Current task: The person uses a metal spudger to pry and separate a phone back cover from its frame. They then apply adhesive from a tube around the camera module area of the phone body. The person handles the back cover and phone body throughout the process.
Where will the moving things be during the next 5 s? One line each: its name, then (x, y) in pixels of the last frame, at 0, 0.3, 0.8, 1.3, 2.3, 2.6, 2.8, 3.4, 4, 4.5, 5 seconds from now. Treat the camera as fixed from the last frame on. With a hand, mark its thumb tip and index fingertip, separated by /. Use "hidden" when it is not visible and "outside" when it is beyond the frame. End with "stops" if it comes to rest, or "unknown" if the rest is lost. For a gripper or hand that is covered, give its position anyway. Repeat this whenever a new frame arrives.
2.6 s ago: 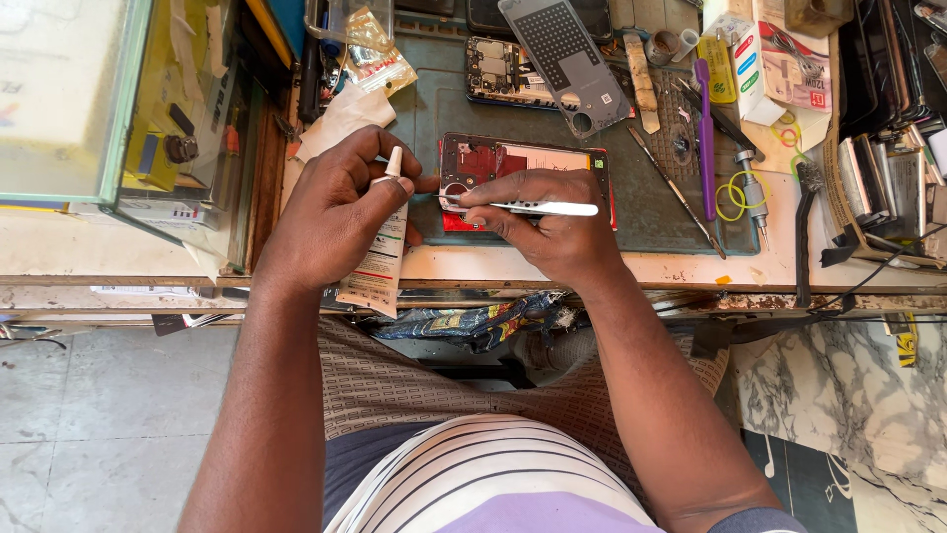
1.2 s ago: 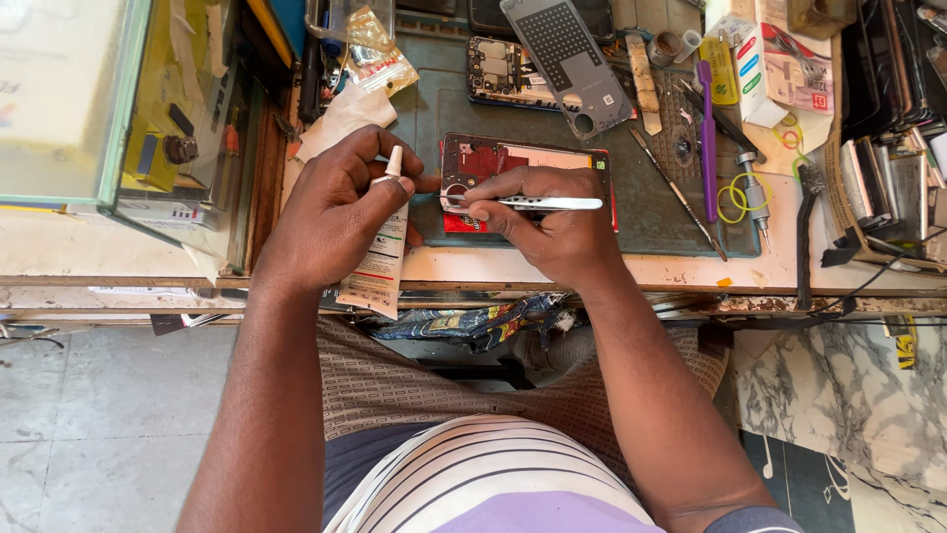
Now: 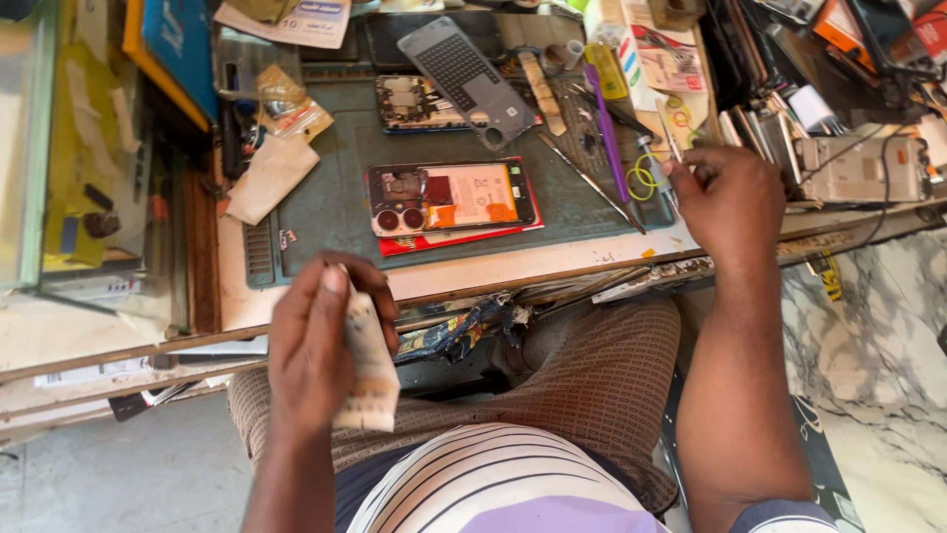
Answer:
white adhesive tube: (367, 360) (421, 384) (509, 354) (546, 343) (510, 142) (431, 141) (429, 142) (425, 142) (419, 140) (421, 135) (446, 134)
small white tube cap: (340, 271) (403, 299) (478, 300) (506, 333) (354, 175) (367, 181) stops
silver metal tweezer-like spudger: (670, 139) (702, 153) (691, 153) stops
left hand: (335, 274)/(376, 285) (419, 304)/(432, 316) (513, 315)/(510, 295) (528, 358)/(513, 340) (378, 227)/(345, 200) (384, 241)/(340, 203) (382, 241)/(343, 201) (389, 241)/(344, 206) (391, 251)/(378, 227) (388, 250)/(378, 228) (382, 245)/(376, 230)
right hand: (665, 167)/(682, 163) (694, 161)/(706, 153) (509, 352)/(506, 317) (551, 366)/(547, 330) (510, 153)/(516, 147) (429, 146)/(433, 140) (424, 149)/(428, 144) (419, 150)/(428, 146) (412, 146)/(419, 144) (416, 140)/(427, 139) (438, 136)/(448, 133)

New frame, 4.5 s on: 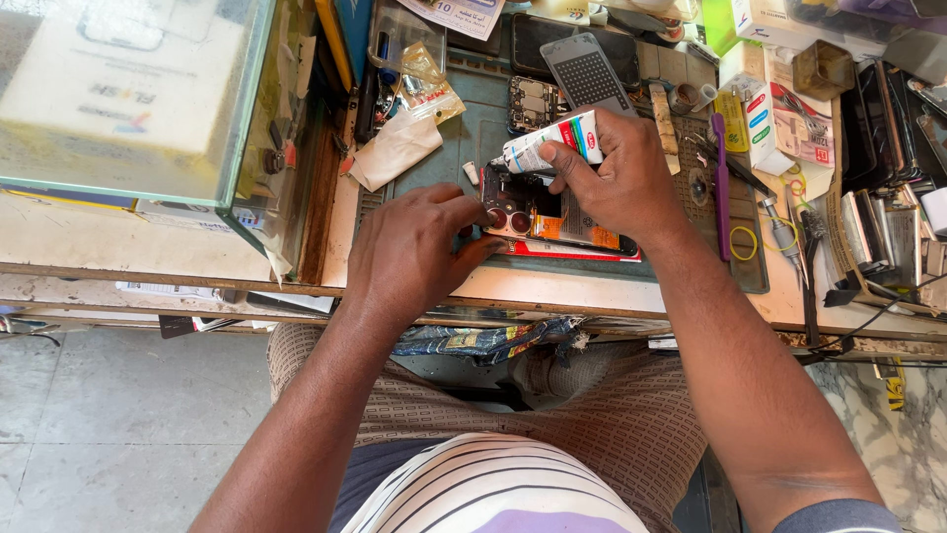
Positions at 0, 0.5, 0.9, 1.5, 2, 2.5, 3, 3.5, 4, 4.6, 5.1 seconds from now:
white adhesive tube: (550, 145) (575, 150) (609, 151) (665, 149) (692, 154) (707, 177) (714, 209) (712, 244) (706, 284) (679, 281) (645, 271)
left hand: (489, 248)/(484, 225) (486, 242)/(483, 226) (493, 241)/(485, 226) (498, 240)/(485, 224) (503, 242)/(491, 224) (504, 243)/(492, 227) (510, 242)/(493, 227) (514, 243)/(495, 228) (514, 245)/(494, 227) (509, 242)/(489, 227) (505, 242)/(490, 223)
right hand: (545, 148)/(553, 150) (568, 151)/(575, 149) (601, 154)/(612, 159) (659, 150)/(668, 155) (685, 154)/(693, 158) (705, 177)/(714, 187) (711, 207)/(710, 202) (709, 242)/(708, 239) (704, 280)/(710, 287) (674, 279)/(681, 282) (642, 270)/(645, 273)

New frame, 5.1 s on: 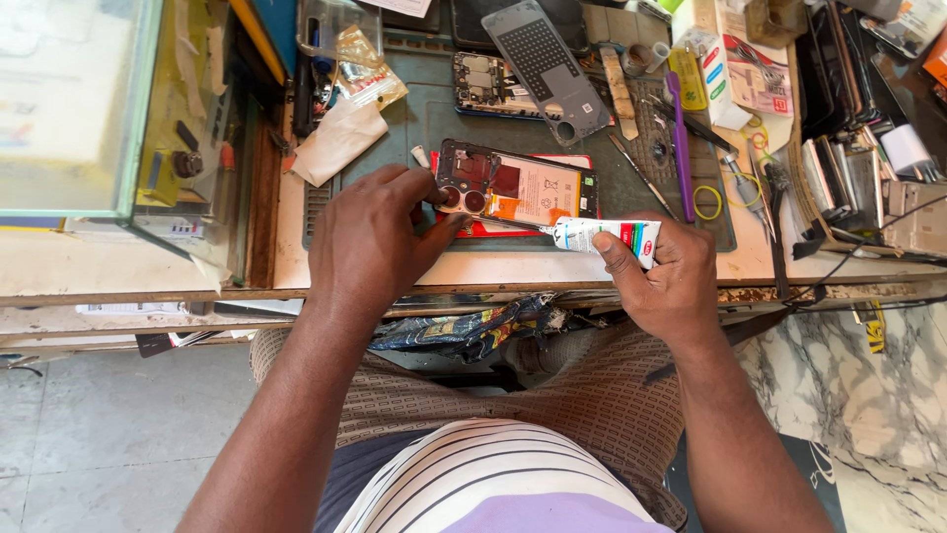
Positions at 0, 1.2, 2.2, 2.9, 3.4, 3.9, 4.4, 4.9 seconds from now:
white adhesive tube: (604, 238) (527, 218) (485, 201) (482, 179) (474, 132) (480, 118) (486, 104) (489, 96)
open phone body with orange battery tab: (515, 188) (496, 182) (481, 175) (485, 192) stops
left hand: (456, 223)/(439, 205) (454, 237)/(420, 137) (453, 238)/(397, 108) (448, 240)/(393, 105) (444, 236)/(384, 100) (446, 237)/(382, 97) (441, 241)/(385, 103) (440, 241)/(388, 105)
right hand: (599, 238)/(605, 240) (522, 217)/(531, 213) (475, 203)/(486, 197) (472, 178)/(491, 182) (462, 132)/(478, 140) (466, 117)/(476, 121) (474, 103)/(486, 107) (478, 94)/(485, 95)

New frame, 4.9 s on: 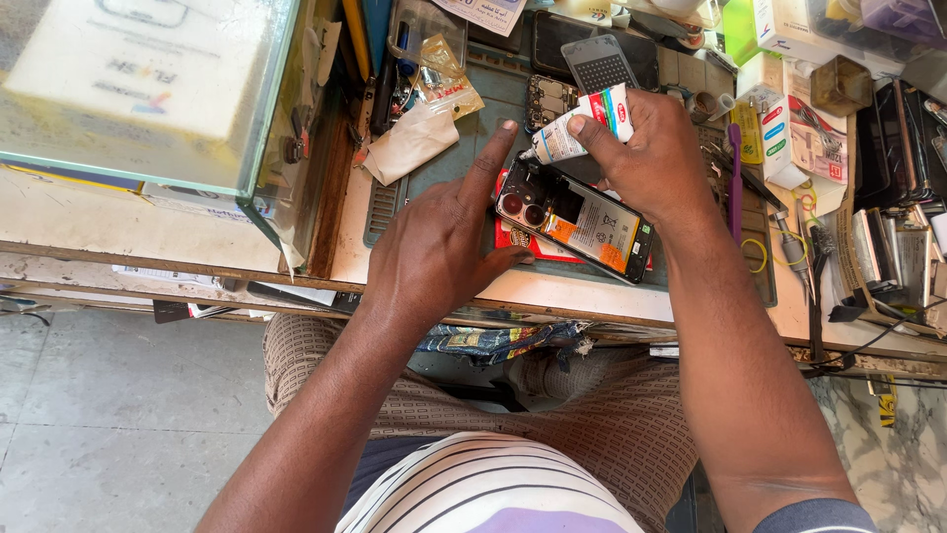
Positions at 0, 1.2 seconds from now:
white adhesive tube: (582, 127) (604, 133)
right hand: (573, 123)/(577, 125) (598, 130)/(599, 132)

